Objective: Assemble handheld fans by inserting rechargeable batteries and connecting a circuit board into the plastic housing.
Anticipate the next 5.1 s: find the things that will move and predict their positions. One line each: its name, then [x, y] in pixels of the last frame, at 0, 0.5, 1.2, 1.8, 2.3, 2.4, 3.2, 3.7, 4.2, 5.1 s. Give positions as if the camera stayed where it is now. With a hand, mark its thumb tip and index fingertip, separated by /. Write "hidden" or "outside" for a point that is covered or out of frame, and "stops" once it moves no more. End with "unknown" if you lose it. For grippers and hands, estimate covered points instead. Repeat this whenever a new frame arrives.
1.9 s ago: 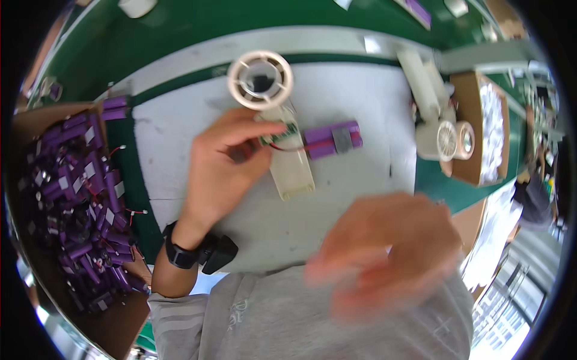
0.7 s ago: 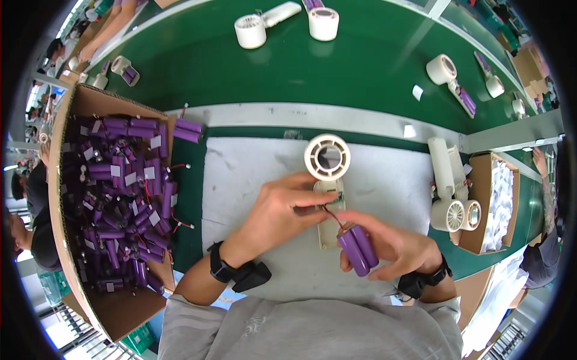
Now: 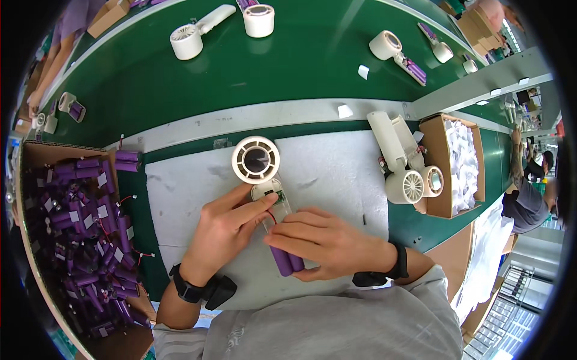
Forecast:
white handheld fan housing: [265, 189] [246, 192] [233, 198] [221, 204] [211, 209] [209, 208] [208, 216] [215, 214] [222, 204] [210, 24]
purple battery pack: [286, 255] [284, 234] [281, 226] [277, 225] [262, 227] [260, 226] [247, 228] [244, 232] [246, 235] [214, 40]
right hand: [298, 266]/[271, 241] [307, 253]/[279, 223] [310, 249]/[294, 225] [302, 241]/[306, 228] [308, 242]/[314, 231] [304, 241]/[313, 230] [306, 240]/[299, 216] [302, 238]/[284, 193] [307, 238]/[291, 203] [292, 46]/[301, 6]

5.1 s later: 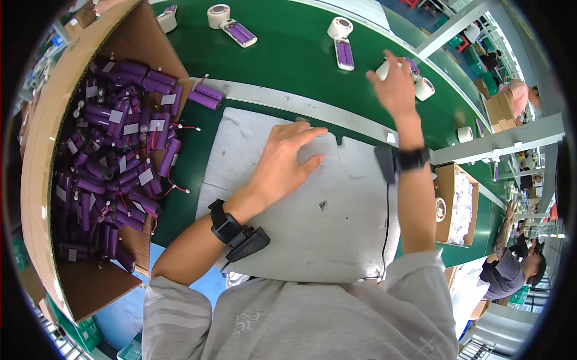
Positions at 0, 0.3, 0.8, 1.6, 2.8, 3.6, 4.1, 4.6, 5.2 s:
white handheld fan housing: [386, 69] [400, 73] [353, 155] [336, 174] stops
purple battery pack: [206, 96] [206, 96] [206, 96] [209, 91] [354, 193] [351, 201] [356, 203] [357, 198] [356, 198]
small green circuit board: hidden hidden hidden hidden [324, 171] [322, 183] [320, 182] [323, 182] [322, 177]
left hand: [314, 157]/[320, 129] [323, 162]/[331, 141] [342, 163]/[341, 130] [328, 160]/[328, 148] [325, 188]/[329, 172] [317, 195]/[328, 182] [314, 196]/[326, 188] [318, 198]/[330, 188] [318, 193]/[332, 179]
right hand: [366, 81]/[384, 55] [387, 70]/[397, 56] [369, 102]/[349, 117] [216, 106]/[227, 86] [335, 192]/[344, 183] [331, 201]/[336, 196] [332, 207]/[342, 198] [334, 200]/[337, 187] [332, 199]/[333, 187]

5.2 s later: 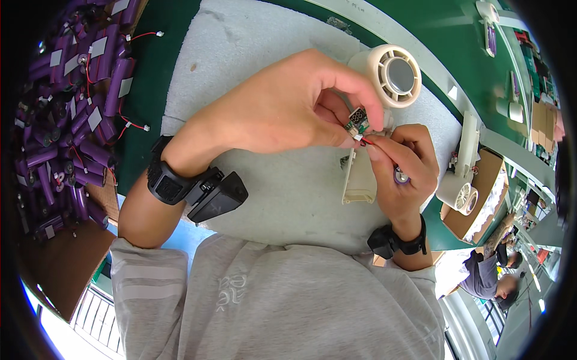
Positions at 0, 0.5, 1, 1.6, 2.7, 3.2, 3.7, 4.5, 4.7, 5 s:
purple battery pack: [401, 175] [400, 177] [398, 160] [402, 154] [410, 152] [411, 157] [408, 157] [408, 152] [406, 173] [397, 149]
small green circuit board: [358, 122] [369, 119] [377, 126] [387, 130] [382, 126] [375, 127] [376, 124] [376, 130] [376, 132] [371, 125]
left hand: [346, 146]/[372, 130] [350, 138]/[377, 114] [346, 130]/[384, 118] [355, 131]/[376, 122] [358, 139]/[390, 112] [357, 137]/[386, 112] [358, 133]/[383, 111] [359, 127]/[389, 124] [352, 132]/[386, 129] [347, 133]/[380, 125]
right hand: [361, 150]/[369, 137] [366, 149]/[372, 143] [368, 138]/[395, 119] [366, 140]/[397, 112] [385, 142]/[399, 125] [384, 141]/[392, 126] [384, 137]/[393, 119] [379, 140]/[396, 122] [389, 167]/[398, 138] [405, 159]/[414, 135]

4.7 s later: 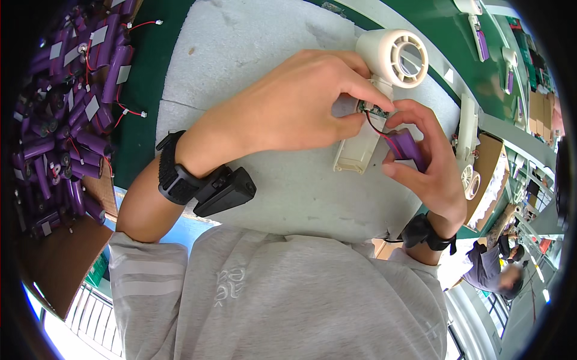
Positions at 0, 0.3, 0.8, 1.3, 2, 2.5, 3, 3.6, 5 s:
white handheld fan housing: [377, 99] [373, 93] [362, 100] [361, 97] [361, 93] [362, 92] [367, 85] stops
purple battery pack: [407, 149] [396, 130] [388, 134] [388, 131] [387, 131] [389, 131] [394, 128] [385, 157] [373, 179]
small green circuit board: [374, 109] [369, 103] [362, 115] [360, 110] [357, 103] [358, 104] [363, 96] [363, 99] [372, 102]
left hand: [350, 110]/[384, 105] [345, 112]/[377, 103] [335, 116]/[370, 107] unknown
right hand: [389, 144]/[397, 115] [404, 140]/[412, 116] [393, 151]/[403, 145] [392, 151]/[402, 144] [398, 146]/[403, 143] [399, 142]/[407, 138] [436, 129]/[430, 130] [384, 164]/[385, 114] [368, 207]/[375, 145]

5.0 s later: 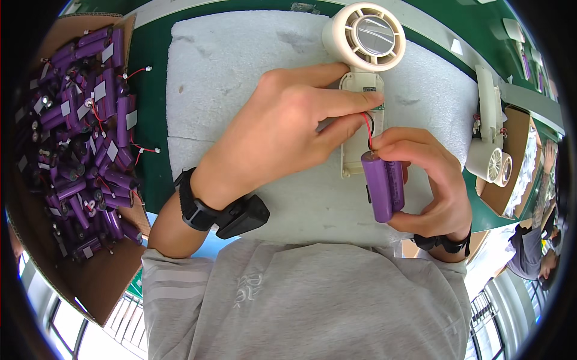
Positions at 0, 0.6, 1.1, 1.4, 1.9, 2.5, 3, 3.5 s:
purple battery pack: [384, 185] [372, 159] [363, 154] [369, 148] [370, 148] [369, 141] [366, 138] [364, 133]
left hand: [344, 118]/[372, 97] [345, 116]/[371, 95] [348, 115]/[375, 96] [352, 115]/[378, 97] [353, 114]/[379, 99] [351, 134]/[376, 94] [356, 141]/[381, 92] [356, 141]/[381, 93]
right hand: [385, 215]/[377, 150] [369, 185]/[375, 127] [365, 176]/[370, 126] [369, 175]/[372, 133] [375, 176]/[376, 140] [374, 169]/[384, 142] [370, 161]/[373, 105] [362, 161]/[367, 102]

